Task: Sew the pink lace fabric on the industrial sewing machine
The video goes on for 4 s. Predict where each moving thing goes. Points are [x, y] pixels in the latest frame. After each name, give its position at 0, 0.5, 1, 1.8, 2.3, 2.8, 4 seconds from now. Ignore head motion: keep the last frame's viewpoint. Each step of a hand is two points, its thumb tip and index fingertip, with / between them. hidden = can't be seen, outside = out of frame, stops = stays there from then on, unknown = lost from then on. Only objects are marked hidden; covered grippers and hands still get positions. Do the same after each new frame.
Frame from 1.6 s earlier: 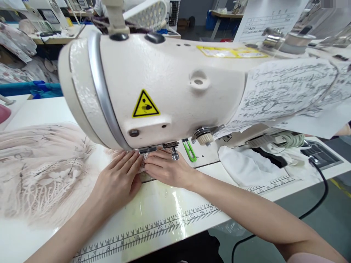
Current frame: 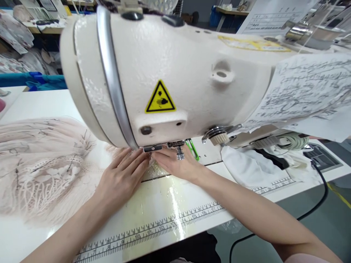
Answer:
left hand: [143, 169]/[150, 159] [142, 169]/[148, 158] [140, 170]/[147, 156] [144, 168]/[148, 154] [146, 168]/[149, 153] [145, 171]/[153, 159] [144, 169]/[147, 153]
right hand: [161, 153]/[156, 154] [154, 161]/[150, 164] [153, 163]/[148, 167] [158, 156]/[153, 159] unknown

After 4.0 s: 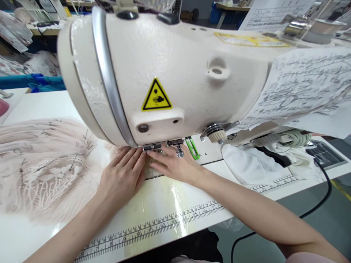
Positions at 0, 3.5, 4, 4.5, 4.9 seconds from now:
pink lace fabric piece: [53, 177] [150, 168] [149, 167] stops
left hand: [145, 167]/[147, 152] [147, 170]/[152, 151] [144, 167]/[150, 150] [144, 167]/[150, 149] [142, 180]/[150, 161]

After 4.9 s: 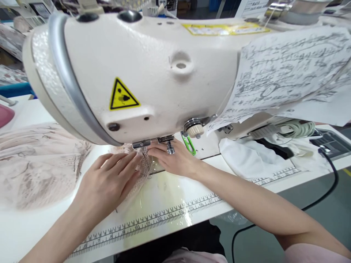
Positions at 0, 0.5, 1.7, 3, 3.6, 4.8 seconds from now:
pink lace fabric piece: [140, 164] [132, 163] [136, 166] [141, 164] [138, 164] [138, 163]
left hand: [136, 177]/[143, 159] [114, 191]/[121, 175] [135, 170]/[146, 152] [138, 166]/[146, 152] [133, 166]/[143, 153] [135, 165]/[141, 151]
right hand: [160, 151]/[149, 152] [154, 163]/[146, 163] [150, 160]/[146, 167] [152, 155]/[151, 159] [153, 154]/[148, 159] [149, 159]/[145, 163]

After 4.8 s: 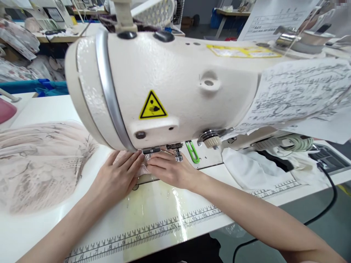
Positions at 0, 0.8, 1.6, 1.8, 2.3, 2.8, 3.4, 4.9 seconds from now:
pink lace fabric piece: [143, 168] [146, 167] [149, 166] [146, 166] [143, 167] [137, 163] [142, 172] [143, 170]
left hand: [140, 170]/[147, 156] [144, 171]/[146, 154] [140, 171]/[151, 162] [137, 170]/[145, 165] [137, 166]/[141, 163] [137, 174]/[139, 176] [143, 180]/[149, 164] [143, 177]/[152, 157]
right hand: [154, 164]/[149, 168] [159, 157]/[158, 163] [159, 156]/[156, 160] [159, 158]/[154, 161] [159, 160]/[150, 163] [152, 170]/[149, 173] [151, 178]/[148, 182] [154, 171]/[153, 175]

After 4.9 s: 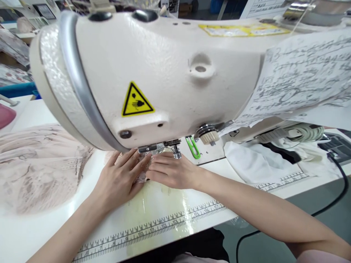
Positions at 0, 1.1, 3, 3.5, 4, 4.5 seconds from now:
pink lace fabric piece: [143, 168] [146, 163] [145, 157] [145, 156] [144, 157] [143, 158]
left hand: [143, 175]/[151, 155] [140, 172]/[151, 161] [141, 167]/[148, 153] [139, 167]/[149, 156] [142, 167]/[147, 152] [142, 165]/[148, 150]
right hand: [153, 169]/[152, 173] [158, 159]/[153, 165] [156, 150]/[152, 153] unknown

